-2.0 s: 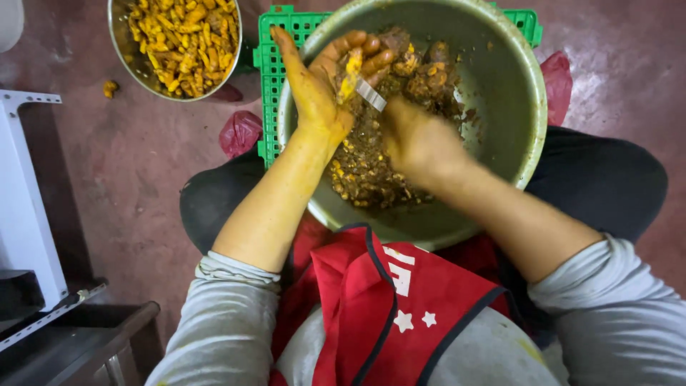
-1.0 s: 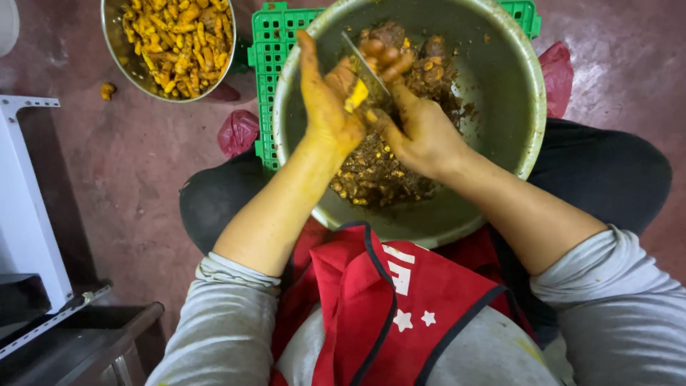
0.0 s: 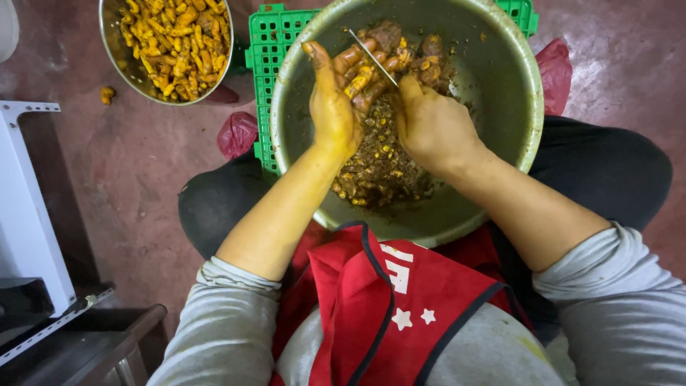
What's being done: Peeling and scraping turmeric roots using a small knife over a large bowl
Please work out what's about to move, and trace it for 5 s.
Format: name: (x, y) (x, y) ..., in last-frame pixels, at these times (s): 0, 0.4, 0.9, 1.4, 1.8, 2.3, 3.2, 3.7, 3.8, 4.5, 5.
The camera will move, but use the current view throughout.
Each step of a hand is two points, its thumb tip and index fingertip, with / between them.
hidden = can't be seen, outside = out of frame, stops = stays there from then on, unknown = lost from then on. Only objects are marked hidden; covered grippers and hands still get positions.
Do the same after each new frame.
small kitchen knife: (379, 65) (384, 56) (380, 64) (374, 75) (383, 65) (376, 98) (378, 87) (380, 68) (375, 91) (375, 70) (380, 63)
partly peeled turmeric root: (360, 80) (361, 77) (361, 81) (358, 83) (359, 77) (363, 73) (355, 87) (354, 78) (357, 74) (348, 70) (353, 70)
left hand: (310, 51)/(374, 45) (322, 41)/(380, 40) (326, 45)/(378, 39) (312, 50)/(372, 39) (314, 53)/(367, 28) (329, 59)/(327, 8) (334, 67)/(327, 6) (312, 56)/(325, 4) (326, 53)/(328, 5) (298, 33)/(372, 32) (303, 42)/(368, 28)
right hand: (394, 101)/(407, 101) (395, 91)/(405, 94) (395, 101)/(410, 102) (387, 112)/(403, 110) (395, 101)/(410, 103) (391, 130)/(400, 130) (392, 117)/(404, 127) (391, 106)/(405, 112) (384, 125)/(396, 123) (388, 105)/(405, 107) (393, 104)/(404, 103)

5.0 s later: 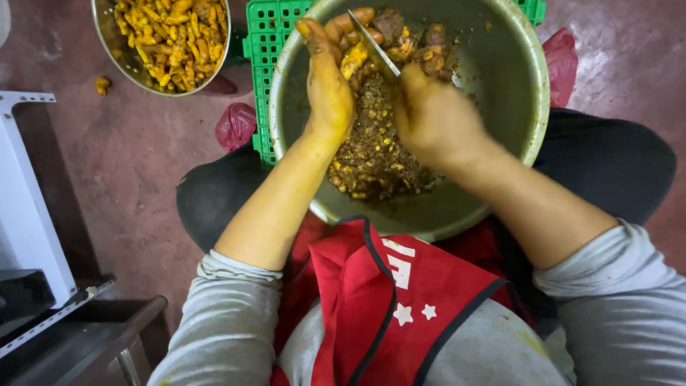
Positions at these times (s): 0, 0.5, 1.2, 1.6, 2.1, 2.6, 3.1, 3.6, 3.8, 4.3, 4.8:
small kitchen knife: (382, 53) (362, 95) (365, 90) (382, 68) (381, 52) (388, 50) (385, 46) (383, 51) (376, 69) (378, 47) (369, 74)
left hand: (302, 30)/(370, 16) (315, 34)/(352, 12) (300, 36)/(365, 25) (276, 30)/(371, 31) (268, 25)/(367, 17) (275, 22)/(365, 21) (282, 22)/(374, 21) (292, 23)/(373, 20) (286, 24)/(380, 26) (294, 25)/(383, 25) (290, 31)/(368, 27)
right hand: (394, 95)/(406, 94) (377, 131)/(393, 127) (382, 128)/(397, 128) (390, 104)/(403, 109) (393, 91)/(406, 94) (393, 87)/(412, 95) (393, 87)/(405, 90) (391, 97)/(401, 105) (383, 107)/(402, 121) (388, 88)/(393, 68) (385, 124)/(387, 105)

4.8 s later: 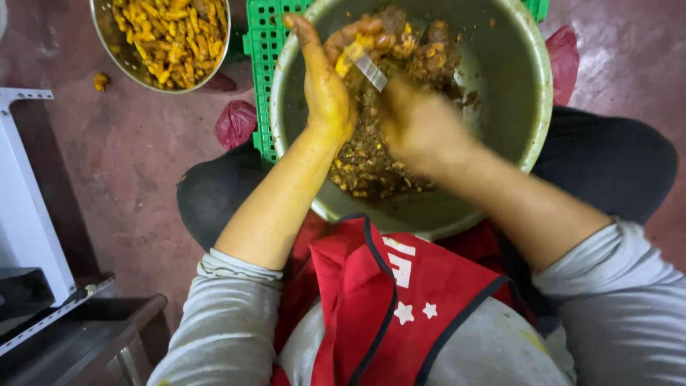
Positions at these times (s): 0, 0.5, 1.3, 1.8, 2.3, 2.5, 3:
small kitchen knife: (371, 72) (378, 55) (393, 49) (374, 46) (364, 81) (356, 85) (415, 25)
left hand: (292, 28)/(370, 24) (292, 30)/(381, 32) (281, 24)/(356, 32) (282, 22)/(368, 24) (288, 27)/(364, 24) (289, 29)/(364, 26) (350, 33)/(357, 7)
right hand: (386, 122)/(389, 104) (386, 92)/(400, 101) (395, 81)/(411, 90) (387, 79)/(400, 77) (389, 119)/(383, 99) (366, 113)/(377, 104) (414, 50)/(410, 9)

